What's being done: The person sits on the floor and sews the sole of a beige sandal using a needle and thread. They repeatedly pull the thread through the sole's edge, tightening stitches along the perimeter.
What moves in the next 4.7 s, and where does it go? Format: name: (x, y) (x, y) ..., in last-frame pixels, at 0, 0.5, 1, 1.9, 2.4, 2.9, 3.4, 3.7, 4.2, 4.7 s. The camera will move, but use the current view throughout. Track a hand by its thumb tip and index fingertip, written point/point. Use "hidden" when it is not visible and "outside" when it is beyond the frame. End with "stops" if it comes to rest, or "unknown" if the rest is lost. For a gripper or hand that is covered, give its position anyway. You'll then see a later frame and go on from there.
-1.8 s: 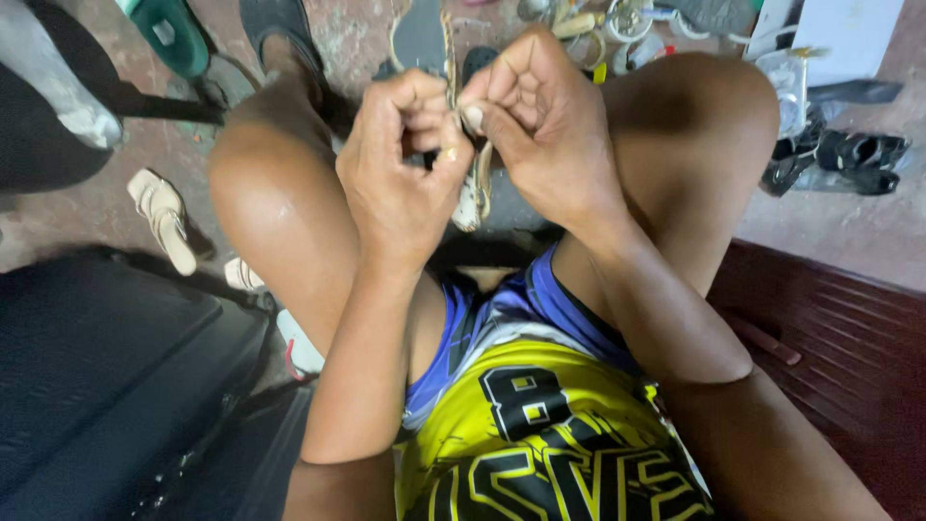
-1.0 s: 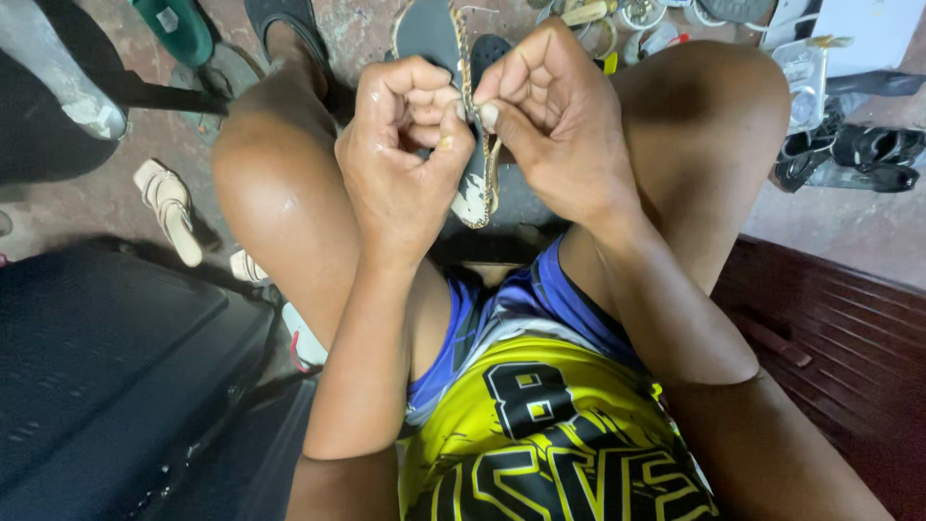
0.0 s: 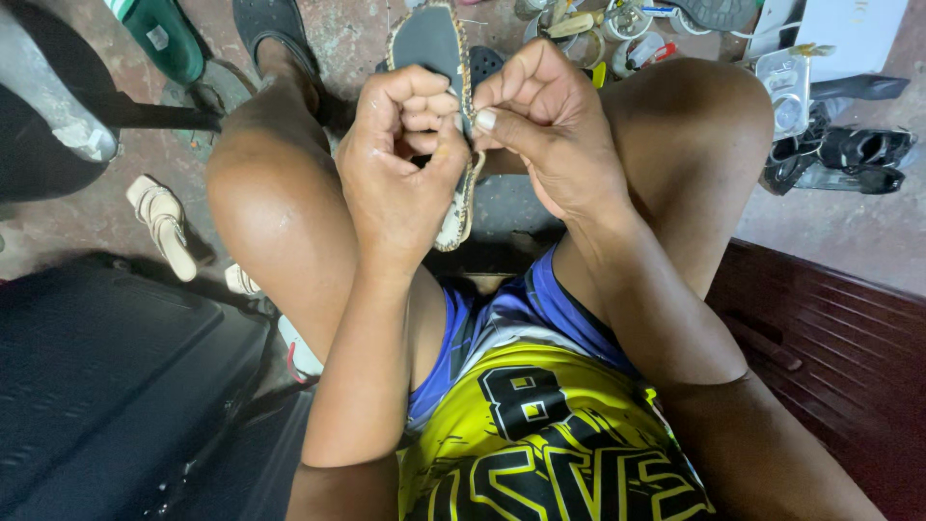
beige sandal with worn dark sole: (451, 116) (462, 109) (447, 105) (447, 107) (474, 109) (469, 115) (459, 115) (464, 102) (471, 94) (478, 110)
left hand: (457, 118)/(436, 84) (459, 125)/(451, 94) (455, 116)/(447, 106) (450, 116)/(438, 117) (466, 119)/(455, 124) (463, 135)/(449, 138) (447, 141)/(439, 131) (465, 132)/(445, 123) (456, 125)/(447, 118) (459, 120)/(454, 118)
right hand: (483, 116)/(507, 89) (486, 117)/(489, 93) (471, 131)/(471, 109) (472, 121)/(472, 118) (496, 99)/(499, 122) (485, 117)/(482, 141) (482, 117)/(472, 141) (482, 111)/(474, 136) (481, 107)/(473, 128) (495, 109)/(489, 130)

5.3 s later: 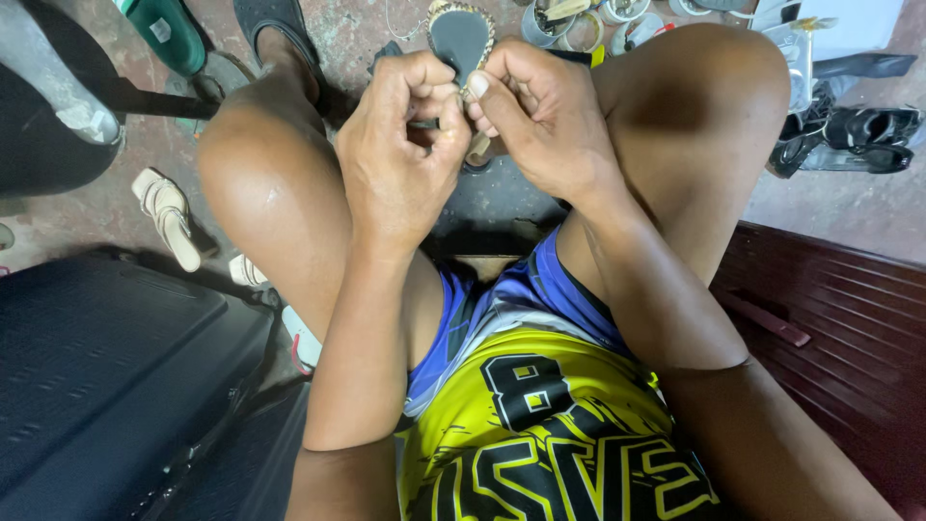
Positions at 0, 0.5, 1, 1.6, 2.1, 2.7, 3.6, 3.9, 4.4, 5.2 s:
beige sandal with worn dark sole: (463, 78) (470, 99) (412, 90) (446, 96) (435, 55) (412, 50) outside (476, 1) outside (407, 8)
left hand: (460, 94)/(438, 70) (462, 125)/(439, 86) (414, 124)/(393, 102) (405, 84)/(405, 79) (388, 60)/(390, 74) (340, 49)/(383, 63) (437, 94)/(422, 68) (444, 87)/(420, 47) (405, 85)/(367, 39) (426, 110)/(380, 19)
right hand: (475, 78)/(481, 99) (482, 93)/(485, 110) (431, 107)/(442, 116) outside/(521, 11) (486, 81)/(496, 86) (455, 120)/(470, 108) (510, 38)/(531, 36) (493, 71)/(503, 46) (469, 92)/(478, 80) (489, 55)/(470, 37)

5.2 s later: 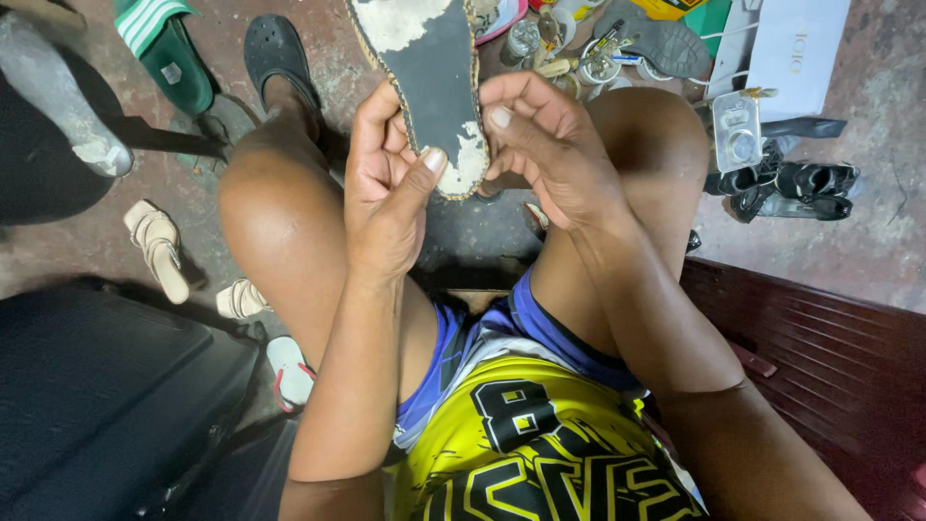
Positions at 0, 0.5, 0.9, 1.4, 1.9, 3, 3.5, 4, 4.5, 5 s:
beige sandal with worn dark sole: (431, 75) (473, 86) (469, 95) (466, 105) (470, 114) (441, 118) (424, 97) (388, 76) (406, 91) (452, 106)
left hand: (444, 158)/(408, 83) (445, 163)/(420, 99) (425, 146)/(412, 127) (459, 148)/(445, 130) (461, 143)/(451, 130) (448, 151)/(438, 150) (439, 150)/(422, 113) (391, 125)/(366, 91) (414, 140)/(390, 102) (454, 143)/(439, 111)
right hand: (499, 114)/(482, 99) (516, 129)/(487, 81) (502, 134)/(501, 93) (479, 133)/(489, 93) (488, 136)/(489, 98) (473, 138)/(466, 104) (452, 121)/(442, 94) (411, 119)/(409, 109) (431, 120)/(431, 121) (471, 136)/(473, 136)

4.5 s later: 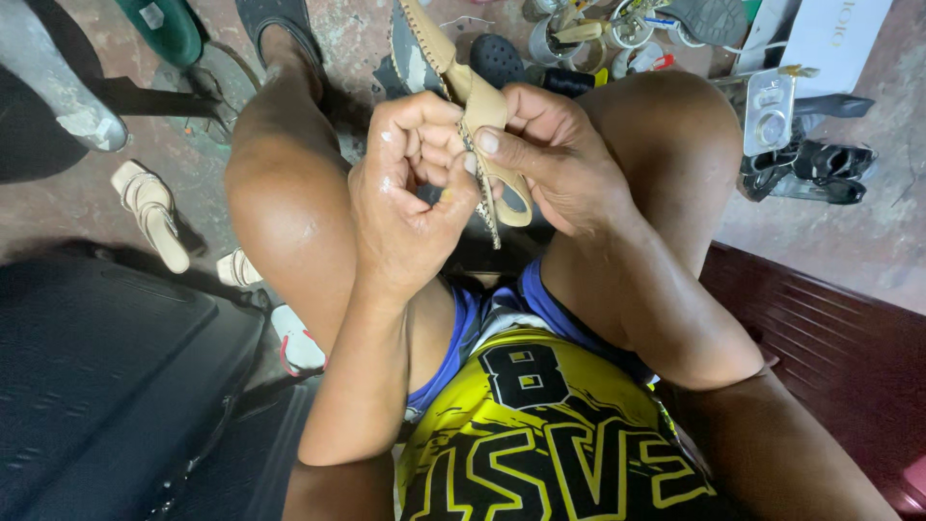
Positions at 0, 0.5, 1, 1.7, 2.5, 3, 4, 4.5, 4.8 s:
beige sandal with worn dark sole: (463, 104) (512, 122) (510, 110) (489, 103) (487, 113) (491, 114) stops
left hand: (469, 160)/(448, 120) (512, 165)/(502, 133) (507, 154)/(499, 125) (513, 148)/(510, 117) (494, 153)/(479, 125) (502, 156)/(493, 129) (508, 157)/(490, 121) (502, 158)/(475, 118) (497, 156)/(482, 131)
right hand: (487, 136)/(486, 136) (529, 155)/(529, 152) (526, 156)/(535, 145) (524, 141)/(525, 139) (520, 175)/(510, 148) (523, 158)/(526, 153) (521, 165)/(525, 141) (524, 156)/(525, 145) (529, 158)/(527, 149)

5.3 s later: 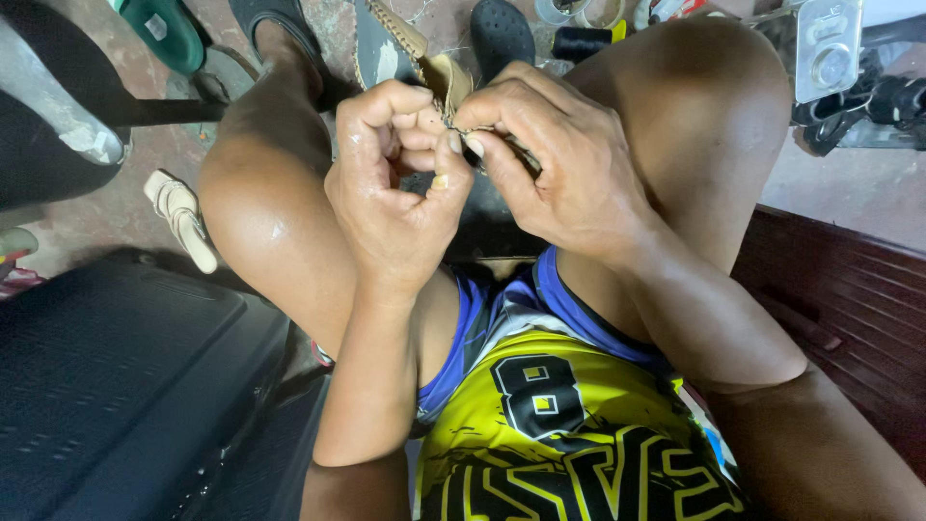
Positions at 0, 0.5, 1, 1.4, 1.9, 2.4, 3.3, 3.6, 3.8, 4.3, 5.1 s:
beige sandal with worn dark sole: (437, 90) (432, 94) (442, 81) (434, 88) (438, 95) stops
left hand: (453, 135)/(420, 111) (439, 134)/(420, 129) (459, 129)/(424, 99) (454, 132)/(421, 125) (451, 130)/(426, 130) (454, 132)/(420, 114) (450, 132)/(421, 123) (459, 133)/(427, 107) (462, 133)/(434, 117) (453, 137)/(429, 130) (446, 128)/(427, 122)
right hand: (478, 135)/(475, 126) (468, 141)/(470, 134) (477, 133)/(472, 120) (466, 139)/(467, 129) (475, 144)/(474, 130) (472, 141)/(458, 116) (471, 129)/(470, 125) (477, 128)/(468, 118) (481, 135)/(472, 126) (479, 130)/(475, 125) (472, 128)/(470, 116)

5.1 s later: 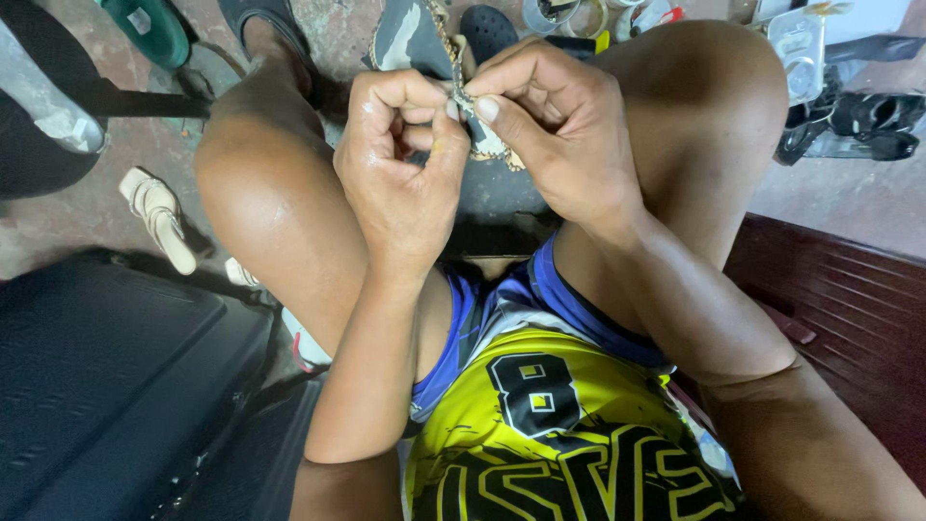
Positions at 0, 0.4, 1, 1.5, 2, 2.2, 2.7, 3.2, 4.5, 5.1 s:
beige sandal with worn dark sole: (449, 78) (458, 89) (536, 226) (532, 146) (520, 135) (532, 126) (557, 134) (546, 149) (545, 131) (536, 146)
left hand: (451, 106)/(434, 98) (468, 124)/(443, 99) (502, 228)/(491, 209) (486, 120)/(483, 113) (490, 116)/(479, 107) (504, 97)/(496, 88) (523, 114)/(518, 100) (509, 123)/(505, 116) (502, 107)/(502, 97) (505, 116)/(504, 103)
right hand: (478, 105)/(476, 93) (494, 118)/(487, 109) (554, 157)/(551, 146) (526, 140)/(540, 93) (522, 109)/(523, 89) (527, 98)/(526, 81) (551, 104)/(556, 91) (528, 126)/(540, 112) (538, 100)/(544, 90) (524, 109)/(538, 101)

